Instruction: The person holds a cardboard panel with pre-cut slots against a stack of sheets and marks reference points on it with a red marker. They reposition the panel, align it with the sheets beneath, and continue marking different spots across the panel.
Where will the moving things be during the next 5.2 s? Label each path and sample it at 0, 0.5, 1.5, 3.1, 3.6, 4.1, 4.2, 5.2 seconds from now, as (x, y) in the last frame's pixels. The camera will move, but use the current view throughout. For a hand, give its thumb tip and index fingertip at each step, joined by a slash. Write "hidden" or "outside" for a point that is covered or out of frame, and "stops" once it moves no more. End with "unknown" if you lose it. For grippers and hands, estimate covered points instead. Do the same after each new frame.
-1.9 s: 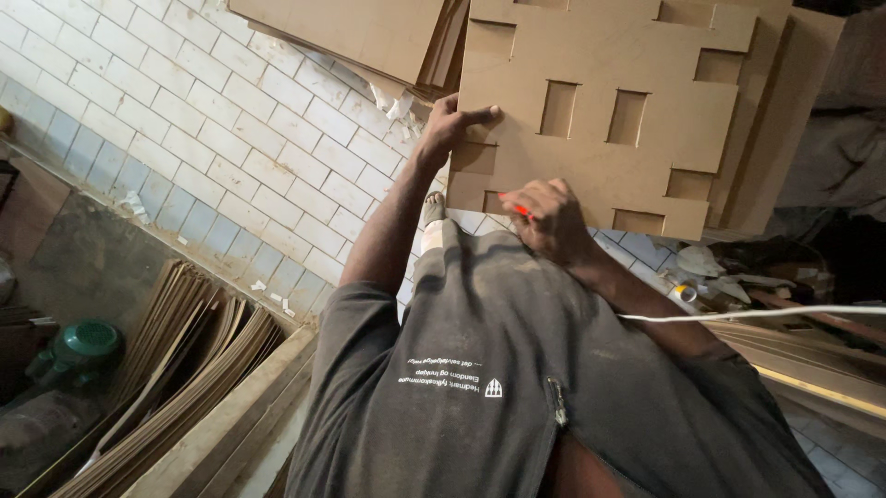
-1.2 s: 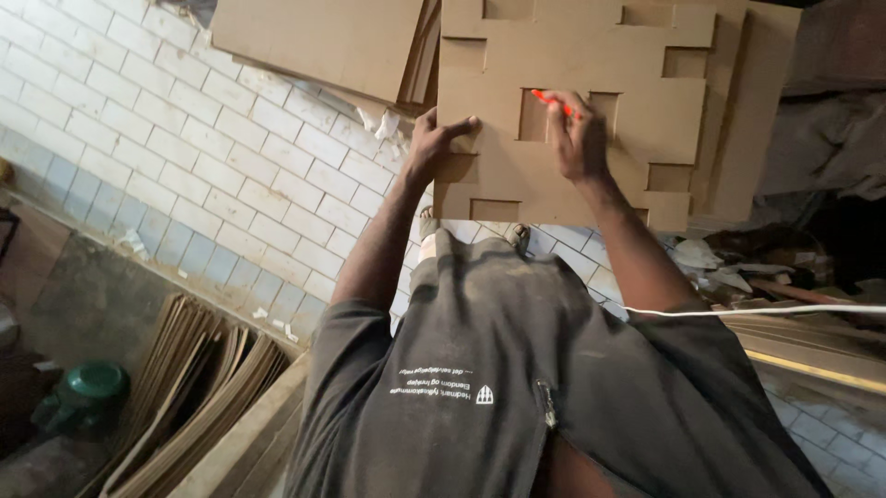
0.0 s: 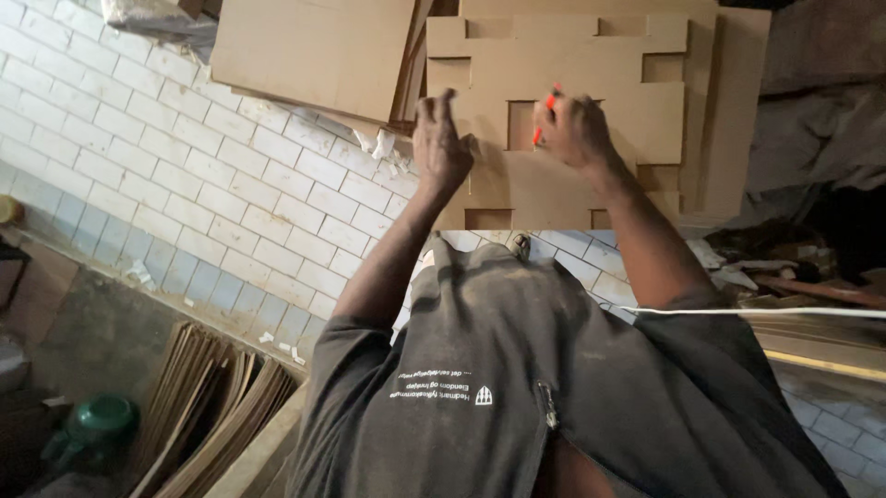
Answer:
red pencil: (545, 118) (612, 109) (595, 120) outside (705, 56) (716, 88) (713, 120) (680, 195)
left hand: (465, 139)/(450, 92) (505, 151)/(501, 116) (527, 161)/(553, 115) (521, 171)/(536, 106) (522, 168)/(537, 105) (523, 173)/(535, 104) (525, 173)/(538, 103) (518, 170)/(531, 102)
right hand: (534, 100)/(542, 104) (594, 98)/(591, 106) (582, 112)/(578, 119) outside (705, 28)/(691, 41) (719, 73)/(705, 90) (718, 102)/(699, 119) (674, 191)/(670, 201)

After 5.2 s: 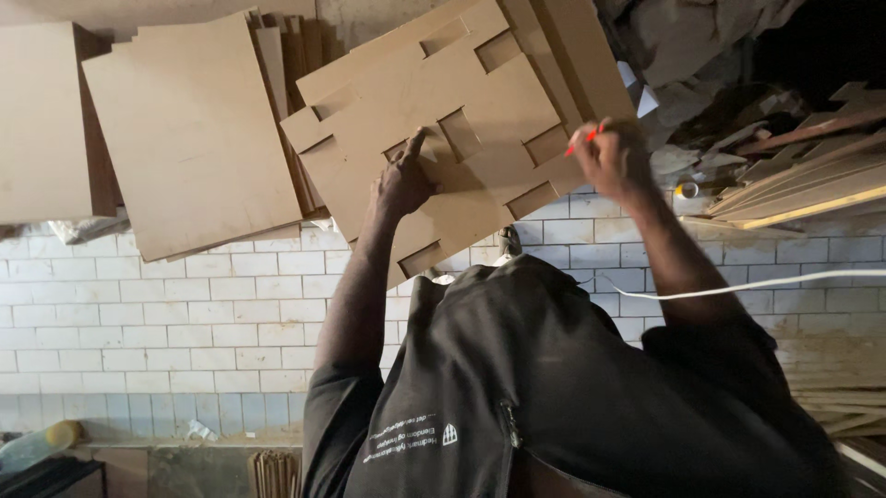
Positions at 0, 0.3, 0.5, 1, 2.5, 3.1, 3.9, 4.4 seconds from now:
red pencil: (584, 140) (542, 207) (581, 196) (551, 202) (530, 160) (513, 163) (487, 206) (457, 221)
small red pencil sharpener: hidden hidden hidden hidden hidden (380, 192) (435, 205) (429, 223)
left hand: (440, 190)/(417, 129) (441, 191)/(421, 128) (445, 190)/(421, 127) (442, 184)/(422, 128) (226, 235)/(250, 233) (379, 204)/(371, 190) (438, 213)/(432, 197) (439, 232)/(428, 213)
right hand: (575, 140)/(580, 149) (535, 211)/(533, 206) (562, 197)/(568, 194) (540, 211)/(547, 212) (535, 215)/(513, 162) (530, 166)/(520, 159) (495, 209)/(487, 202) (479, 222)/(469, 212)

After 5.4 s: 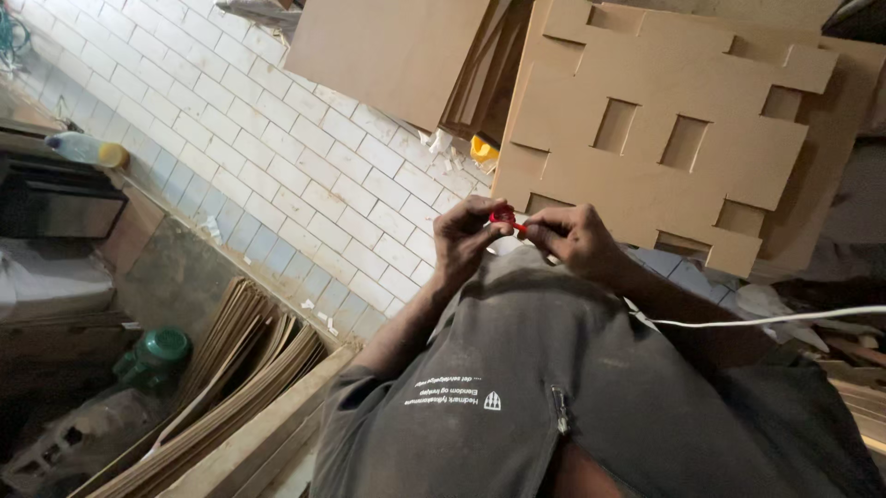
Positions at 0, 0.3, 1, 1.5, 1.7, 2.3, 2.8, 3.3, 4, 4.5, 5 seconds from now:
slotted cardboard panel: (651, 133) (651, 133) (651, 133) (651, 133) (664, 140) (647, 136) (606, 164) (656, 158) (662, 160) (653, 156) (660, 134)
red pencil: (523, 228) (521, 236) (556, 241) (794, 198) (766, 197) (751, 166) (716, 199) (782, 220) (771, 248) (773, 232) (775, 217)
plain cardboard sheet: (615, 126) (615, 126) (615, 126) (615, 126) (615, 126) (618, 133) (576, 159) (608, 157) (596, 154) (587, 147) (593, 125)
left hand: (505, 226)/(501, 205) (504, 232)/(502, 208) (371, 197)/(374, 189) (409, 200)/(411, 191) (413, 175)/(430, 166) (498, 128)/(481, 119) (471, 144)/(450, 154) (478, 130)/(458, 106) (471, 128)/(454, 128) (490, 129)/(453, 92) (502, 108)/(458, 69)
right hand: (528, 230)/(527, 231) (528, 227)/(523, 253) (555, 227)/(540, 250) (740, 201)/(772, 195) (714, 198)/(762, 185) (693, 178)/(741, 170) (658, 209)/(716, 186) (712, 199)/(750, 198) (736, 204)/(777, 200) (723, 195)/(776, 191) (730, 175)/(792, 166)

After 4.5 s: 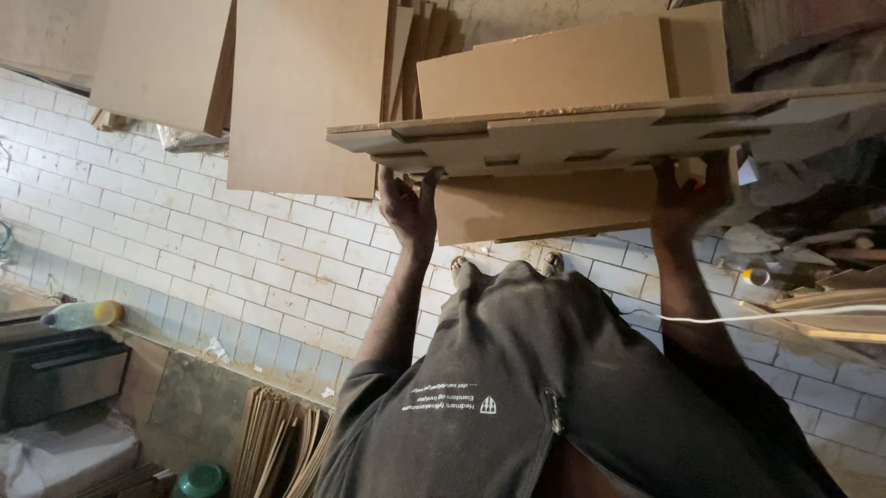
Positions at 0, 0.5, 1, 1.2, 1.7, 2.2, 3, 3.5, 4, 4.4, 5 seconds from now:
slotted cardboard panel: (548, 149) (547, 125) (543, 125) (538, 159) (546, 162) (554, 167) (542, 161) (534, 162) stops
red pencil: (713, 173) (709, 159) (705, 146) (673, 154) (619, 98) (518, 84) (484, 81) (462, 91) (504, 52) (470, 100) (453, 126)
plain cardboard sheet: (501, 159) (503, 138) (503, 139) (506, 165) (512, 168) (525, 173) (505, 167) stops
left hand: (434, 170)/(392, 151) (438, 150)/(389, 131) (447, 167)/(412, 164) (462, 189)/(427, 186) (473, 195)/(446, 191) (491, 187)/(488, 181) (469, 185)/(469, 178) (459, 184)/(460, 180) (476, 180)/(478, 177) stops
right hand: (658, 156)/(701, 137) (658, 137)/(706, 112) (650, 144)/(677, 135) (629, 169)/(671, 158) (615, 112)/(630, 77) (502, 152)/(511, 60) (466, 75)/(469, 81) (442, 87)/(447, 94) (483, 44)/(502, 54) (453, 101)/(457, 102) (438, 138)/(435, 134)

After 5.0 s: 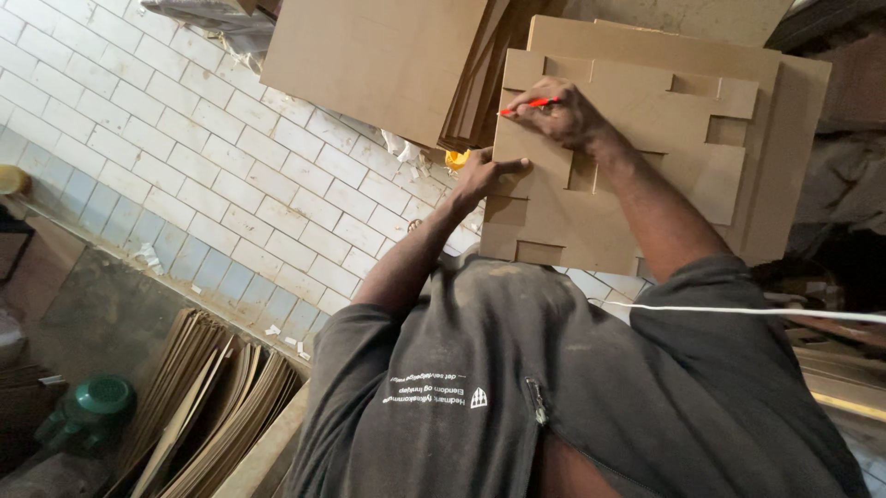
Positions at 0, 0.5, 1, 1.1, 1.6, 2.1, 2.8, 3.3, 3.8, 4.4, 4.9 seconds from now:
red pencil: (532, 105) (554, 79) (517, 211) (529, 212) (545, 214) (548, 234) (561, 263) (599, 206) (613, 180) (594, 190) (661, 166)
left hand: (527, 162)/(523, 160) (526, 161)/(522, 158) (526, 163)/(522, 167) (526, 163)/(524, 166) (526, 161)/(524, 164) (525, 164)/(522, 167) (519, 165)/(516, 168) (518, 164)/(516, 164) (521, 164)/(519, 164) (517, 165)/(513, 167) (571, 196)/(568, 156)
right hand: (513, 112)/(508, 106) (543, 75)/(552, 78) (507, 220)/(501, 206) (518, 216)/(514, 207) (529, 217)/(528, 221) (536, 238)/(542, 240) (546, 258)/(552, 258) (597, 205)/(593, 205) (605, 172)/(607, 172) (591, 184)/(582, 193) (659, 161)/(648, 161)

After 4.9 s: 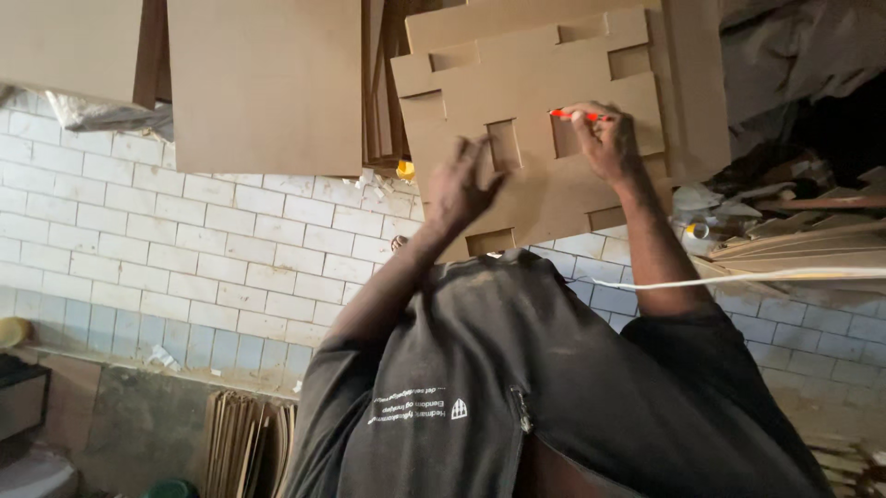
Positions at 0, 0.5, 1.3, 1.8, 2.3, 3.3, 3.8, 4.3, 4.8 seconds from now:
red pencil: (580, 115) (600, 148) (589, 120) (584, 35) outside (689, 68) (690, 160) (679, 181) (630, 234)
left hand: (507, 173)/(489, 136) (530, 190)/(530, 152) (529, 190)/(527, 151) (525, 190)/(524, 152) (525, 194)/(525, 155) (523, 191)/(526, 155) stops
right hand: (575, 110)/(567, 113) (589, 142)/(593, 149) (589, 107)/(587, 117) (572, 14)/(569, 26) outside/(611, 5) (682, 54)/(676, 75) (679, 156)/(670, 164) (675, 176)/(672, 186) (622, 235)/(624, 228)

